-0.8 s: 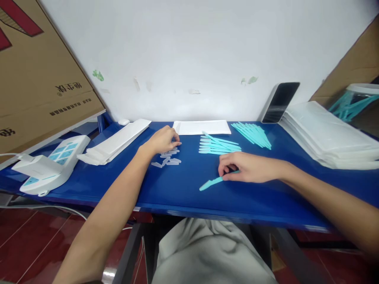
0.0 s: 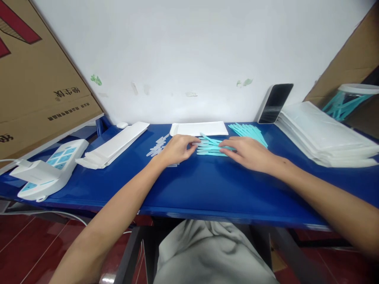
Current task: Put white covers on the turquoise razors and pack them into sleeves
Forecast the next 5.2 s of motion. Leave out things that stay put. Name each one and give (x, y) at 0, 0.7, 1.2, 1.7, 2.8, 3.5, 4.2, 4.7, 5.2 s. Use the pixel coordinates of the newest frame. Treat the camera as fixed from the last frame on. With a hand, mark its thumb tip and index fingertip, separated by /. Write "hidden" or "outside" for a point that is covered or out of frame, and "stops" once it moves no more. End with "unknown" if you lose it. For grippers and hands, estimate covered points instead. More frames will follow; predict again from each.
left hand: (197, 146)/(201, 144) (202, 139)/(199, 144) (204, 141)/(196, 150) (208, 147)/(195, 154) (208, 145)/(203, 153) (196, 142)/(198, 135) (199, 142)/(201, 135) (204, 149)/(206, 143) (204, 151)/(207, 146)
right hand: (222, 149)/(221, 151) (226, 143)/(225, 148) (226, 145)/(228, 151) (228, 148)/(233, 155) (220, 148)/(220, 153) (220, 144)/(219, 145) (221, 145)/(216, 143) (216, 150)/(211, 139) (215, 155)/(211, 142)

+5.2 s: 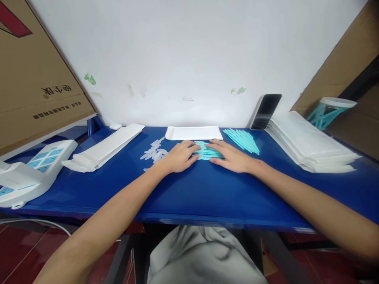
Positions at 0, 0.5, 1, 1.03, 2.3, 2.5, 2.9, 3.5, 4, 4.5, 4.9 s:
bunch of capped turquoise razors: (208, 151) (207, 152) (206, 152) (206, 152) (205, 156) stops
left hand: (199, 155)/(202, 150) (197, 154)/(201, 147) (196, 153)/(202, 144) (196, 153)/(202, 144) (202, 161)/(205, 153) (202, 160)/(206, 154) (199, 162)/(205, 156) (197, 162)/(205, 154) (201, 158)/(206, 153) (206, 160)/(207, 154) (208, 167)/(209, 153)
right hand: (210, 160)/(206, 146) (211, 159)/(207, 150) (213, 154)/(207, 151) (214, 154)/(207, 152) (212, 160)/(203, 156) (211, 160)/(204, 153) (210, 161)/(200, 155) (210, 162)/(201, 154) (209, 162)/(201, 151) (214, 159)/(207, 158) (214, 161)/(211, 159)

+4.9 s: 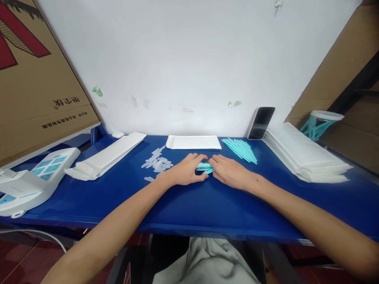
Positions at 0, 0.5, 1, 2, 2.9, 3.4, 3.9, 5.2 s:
bunch of capped turquoise razors: (205, 167) (208, 167) (210, 171) (240, 146) (230, 151) (232, 154) (237, 153) (230, 153)
left hand: (207, 176)/(208, 162) (205, 172)/(203, 170) (206, 175)/(204, 174) (195, 151)/(199, 147) (222, 150)/(225, 130) (246, 129)/(257, 131) (254, 145)/(255, 142) (242, 125)/(246, 134)
right hand: (213, 170)/(210, 167) (216, 172)/(215, 170) (214, 175)/(216, 176) (223, 140)/(225, 146) (215, 148)/(220, 158) (216, 155)/(219, 160) unknown

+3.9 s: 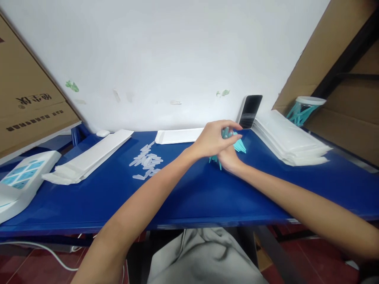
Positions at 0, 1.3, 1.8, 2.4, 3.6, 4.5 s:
bunch of capped turquoise razors: (225, 144) (218, 144) (217, 142) (216, 140) (216, 142) (219, 140)
left hand: (240, 135)/(242, 131) (228, 114)/(232, 124) (223, 121)/(226, 122) (215, 122)/(210, 132) (216, 120)/(214, 120) (209, 130)/(212, 125)

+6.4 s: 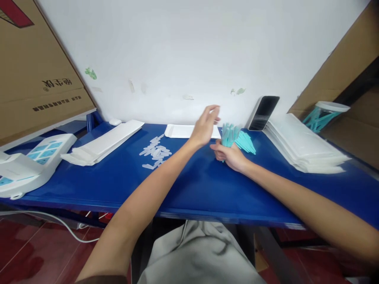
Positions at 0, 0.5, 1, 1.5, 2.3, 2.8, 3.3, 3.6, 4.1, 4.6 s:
bunch of capped turquoise razors: (229, 140) (238, 135) (244, 133) (234, 140) (233, 146) (227, 155) (225, 155) (224, 157) (223, 159) (221, 139)
white padded sleeve: (191, 131) (198, 144) (195, 162) (200, 175) (194, 186) (194, 188) (188, 186) (190, 186) (188, 189) (198, 192)
left hand: (217, 113)/(219, 111) (204, 135)/(198, 135) (212, 137)/(210, 138) (215, 143)/(218, 148) (211, 149)/(216, 155) (226, 156)/(219, 139) (224, 163)/(225, 150) (227, 166)/(227, 151) (227, 168)/(230, 143) (226, 154)/(222, 131)
right hand: (209, 145)/(222, 149) (218, 138)/(231, 146) (222, 140)/(235, 146) (233, 144)/(239, 146) (230, 141)/(238, 146) (227, 149)/(227, 153) (224, 155)/(224, 155) (217, 156)/(219, 158) (228, 155)/(222, 157) (225, 138)/(223, 124)

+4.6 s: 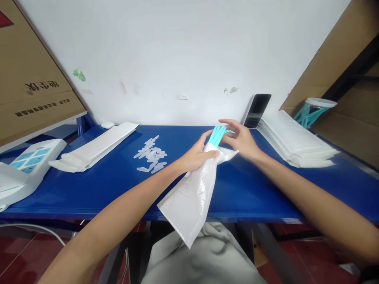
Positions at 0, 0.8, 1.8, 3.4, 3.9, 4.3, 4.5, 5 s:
white padded sleeve: (194, 193) (194, 194) (203, 149) (209, 176) (255, 146) (284, 128) (297, 119) (295, 132)
left hand: (222, 153)/(216, 130) (219, 153)/(212, 129) (199, 116)/(177, 94) (211, 160)/(216, 164) (224, 163)/(230, 165) stops
right hand: (220, 137)/(217, 123) (220, 132)/(212, 134) (227, 133)/(216, 143) (240, 157)/(221, 153) unknown

